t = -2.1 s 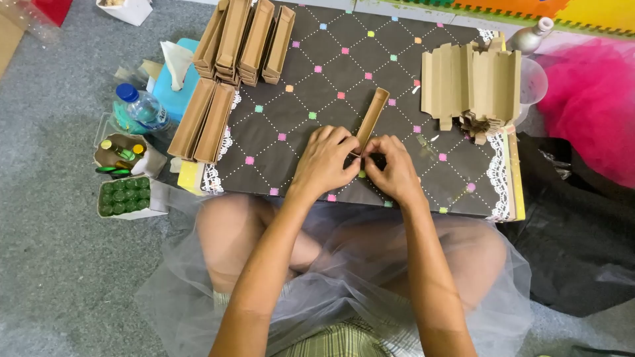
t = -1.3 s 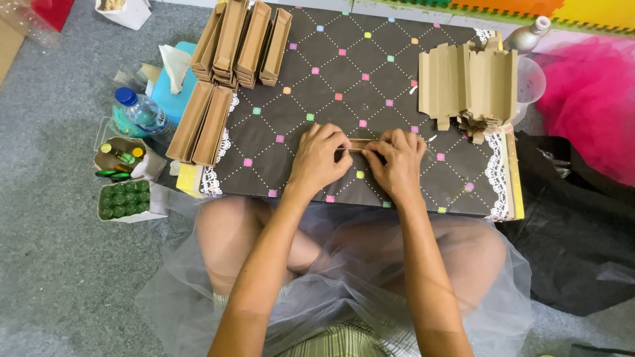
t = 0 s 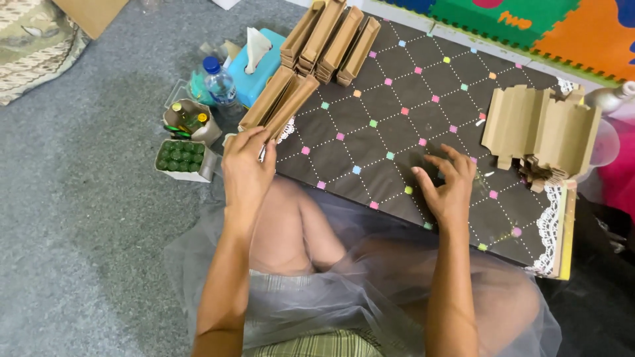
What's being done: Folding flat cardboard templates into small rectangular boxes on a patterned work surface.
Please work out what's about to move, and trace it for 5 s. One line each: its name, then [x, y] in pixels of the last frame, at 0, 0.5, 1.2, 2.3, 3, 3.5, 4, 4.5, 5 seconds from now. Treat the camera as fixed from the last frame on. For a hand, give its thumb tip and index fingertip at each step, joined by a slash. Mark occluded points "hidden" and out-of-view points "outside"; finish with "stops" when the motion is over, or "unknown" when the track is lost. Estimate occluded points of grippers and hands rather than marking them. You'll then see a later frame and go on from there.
brown cardboard box template: [512, 123] [512, 123] [516, 112] [419, 167] [415, 164] [414, 162] [422, 161] stops
left hand: [272, 143]/[269, 134] [280, 138]/[273, 128] [401, 185]/[404, 174] [392, 186]/[393, 188] [393, 174]/[398, 181] [402, 188]/[404, 184] [412, 212]/[412, 183] [405, 210]/[412, 182] [391, 205]/[396, 177]
right hand: [414, 169]/[425, 158] [415, 170]/[426, 162] [471, 140]/[486, 140] [421, 197]/[423, 196] [423, 191]/[432, 192] [427, 189]/[431, 190] [415, 193]/[415, 188] [411, 202]/[417, 184] [400, 200]/[410, 180]

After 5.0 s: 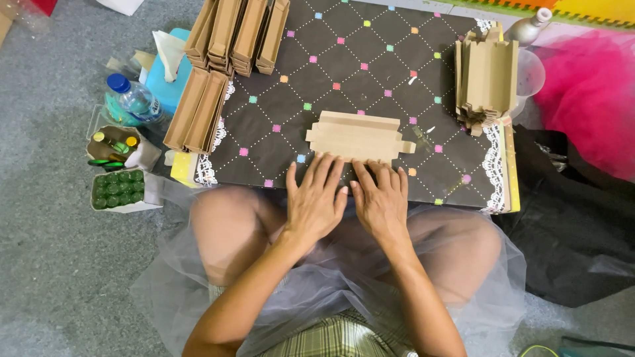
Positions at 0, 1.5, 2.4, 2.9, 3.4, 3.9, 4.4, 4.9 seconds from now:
brown cardboard box template: [358, 138] [358, 141] [360, 142] [360, 151] stops
left hand: [344, 188]/[342, 159] [331, 122]/[338, 114] [348, 114]/[348, 122] [346, 130]/[347, 132] [337, 138]/[337, 130] [338, 145]/[349, 121] [346, 147]/[345, 146] [349, 163]/[345, 150]
right hand: [352, 181]/[356, 159] [371, 129]/[371, 125] [368, 123]/[372, 127] [371, 137]/[364, 139] [377, 148]/[377, 137] [378, 149]/[380, 127] [377, 152]/[372, 147] [371, 175]/[375, 164]

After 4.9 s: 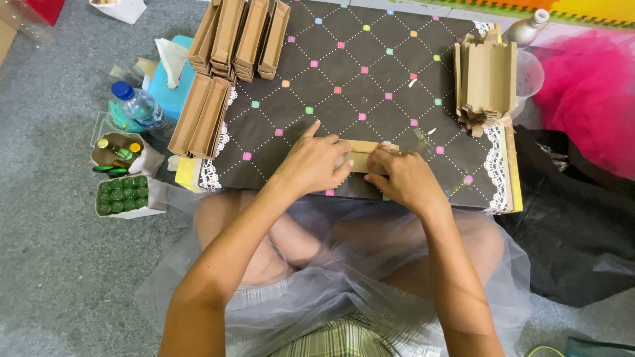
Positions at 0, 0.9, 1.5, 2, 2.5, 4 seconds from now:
left hand: [348, 165]/[344, 153] [351, 162]/[355, 144] [354, 173]/[354, 141] [355, 175]/[339, 136] [354, 175]/[342, 138] [341, 154]/[341, 155]
right hand: [370, 177]/[373, 166] [368, 163]/[360, 148] [359, 169]/[366, 143] [367, 165]/[371, 160] [365, 158]/[369, 155] [371, 147]/[367, 150]

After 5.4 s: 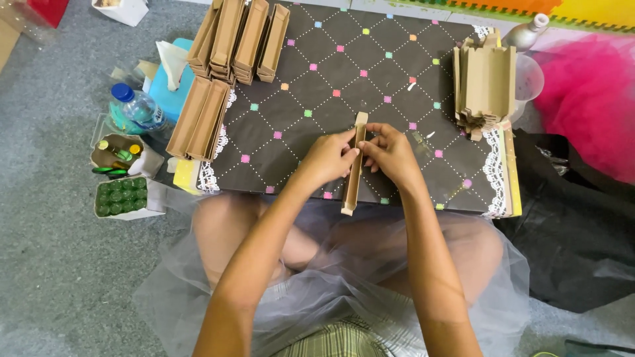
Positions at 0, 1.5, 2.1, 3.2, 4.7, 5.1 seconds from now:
brown cardboard box template: [355, 164] [357, 172] [357, 172] [356, 172] [352, 150] [356, 162]
left hand: [355, 154]/[358, 133] [354, 154]/[355, 132] [353, 154]/[352, 131] [351, 155]/[352, 132] [335, 167]/[339, 143] [351, 197]/[348, 166]
right hand: [363, 146]/[368, 130] [369, 134]/[363, 132] [359, 136]/[362, 136] [363, 139]/[364, 136] [350, 162]/[352, 145] [368, 147]/[378, 139]

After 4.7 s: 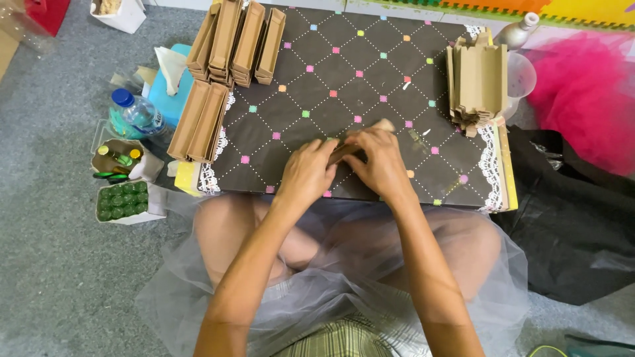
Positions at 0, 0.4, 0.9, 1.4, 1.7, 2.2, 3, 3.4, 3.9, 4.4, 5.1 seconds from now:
brown cardboard box template: [347, 149] [352, 160] [351, 164] [352, 169] [352, 168] [351, 169] [350, 170] stops
left hand: [332, 166]/[335, 142] [348, 194]/[344, 165] [353, 152]/[358, 128] [349, 152]/[352, 131] [351, 151]/[349, 125] [348, 154]/[351, 128] stops
right hand: [346, 161]/[347, 143] [363, 146]/[373, 138] [358, 148]/[369, 133] [361, 140]/[363, 134] [366, 138]/[362, 132] [365, 140]/[368, 126] [363, 135]/[360, 134] stops

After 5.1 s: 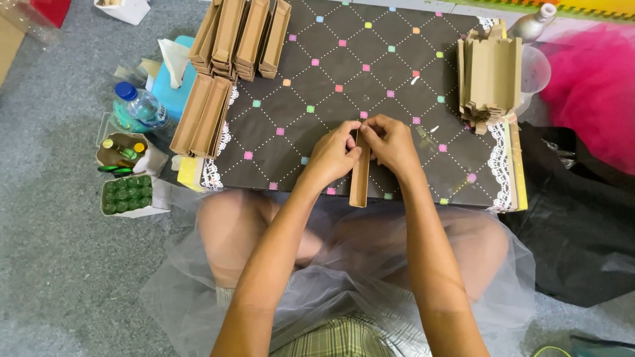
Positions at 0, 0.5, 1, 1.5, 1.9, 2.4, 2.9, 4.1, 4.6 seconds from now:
left hand: [357, 153]/[358, 128] [357, 152]/[358, 128] [358, 152]/[361, 129] [358, 151]/[358, 126] [349, 142]/[356, 126] [358, 147]/[357, 128] stops

